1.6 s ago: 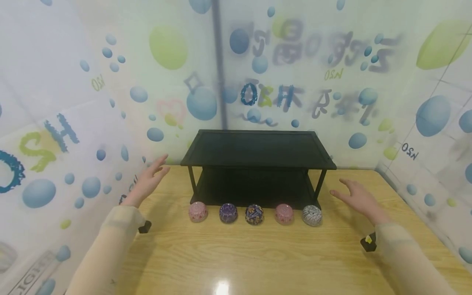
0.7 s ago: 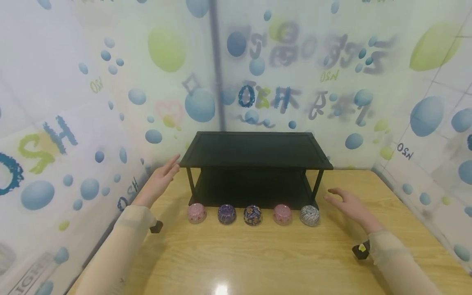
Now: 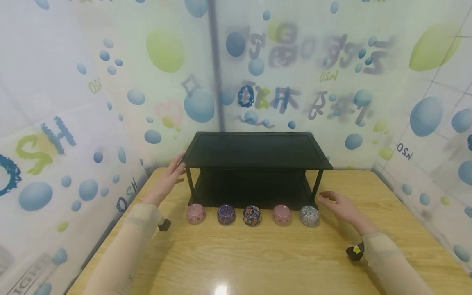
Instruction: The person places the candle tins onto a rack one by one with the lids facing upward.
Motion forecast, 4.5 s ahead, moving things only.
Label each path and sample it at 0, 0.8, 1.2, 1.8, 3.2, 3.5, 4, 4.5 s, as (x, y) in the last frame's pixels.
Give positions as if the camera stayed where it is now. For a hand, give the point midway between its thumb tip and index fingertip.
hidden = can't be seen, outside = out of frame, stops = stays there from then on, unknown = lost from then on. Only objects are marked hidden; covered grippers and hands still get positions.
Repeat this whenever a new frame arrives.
right hand: (316, 196) (312, 200) (310, 201) (303, 209) (303, 214) (304, 213) (305, 211) (303, 207)

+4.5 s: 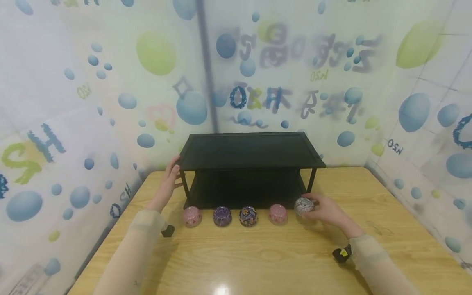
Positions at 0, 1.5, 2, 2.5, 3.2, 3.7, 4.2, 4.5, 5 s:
black-and-white patterned candle tin: (304, 207) (301, 200) (300, 199) (299, 198) (297, 197) stops
right hand: (298, 206) (295, 200) (295, 198) (294, 198) (293, 197) (292, 195) stops

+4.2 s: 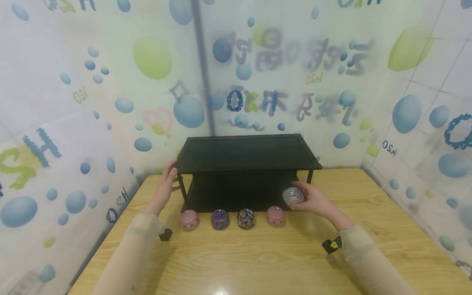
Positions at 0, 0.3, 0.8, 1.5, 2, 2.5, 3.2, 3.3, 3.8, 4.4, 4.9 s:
black-and-white patterned candle tin: (294, 197) (293, 197) (293, 196) (293, 195) (291, 193) (289, 193) (288, 194) (287, 194) (288, 193) (287, 191) (287, 188)

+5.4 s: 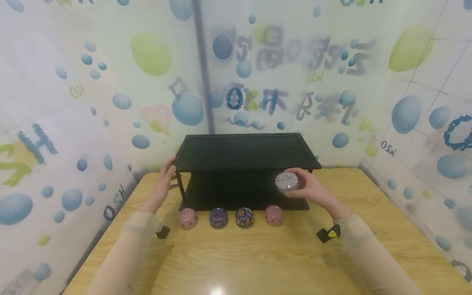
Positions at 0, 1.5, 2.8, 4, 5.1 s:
black-and-white patterned candle tin: (286, 183) (281, 168) (263, 152) (250, 144) (235, 146)
right hand: (281, 184) (275, 170) (257, 153) (245, 145) (230, 147)

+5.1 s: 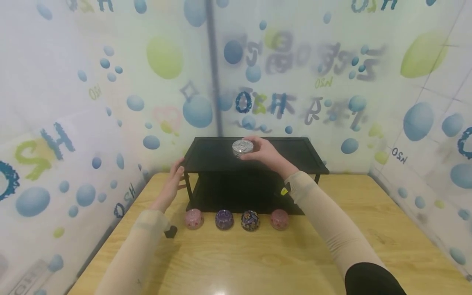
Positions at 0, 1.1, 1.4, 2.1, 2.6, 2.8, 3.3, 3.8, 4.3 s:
black-and-white patterned candle tin: (243, 148) (229, 148) (226, 148) (218, 150) (212, 150) (209, 150) (204, 152) (201, 155) (201, 157)
right hand: (238, 149) (225, 148) (221, 148) (214, 149) (208, 150) (206, 150) (201, 152) (197, 155) (197, 157)

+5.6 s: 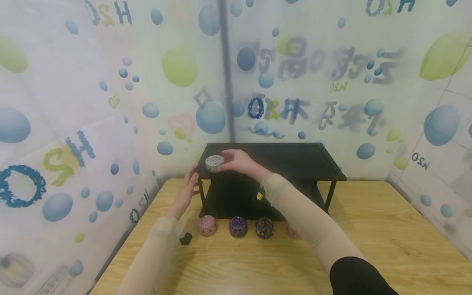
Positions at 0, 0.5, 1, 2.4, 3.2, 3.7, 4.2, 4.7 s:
pink candle tin: (292, 231) (292, 231) (292, 231) (292, 231) (292, 231) (297, 224) stops
right hand: (215, 161) (226, 160) (233, 166) (278, 207) (288, 221) stops

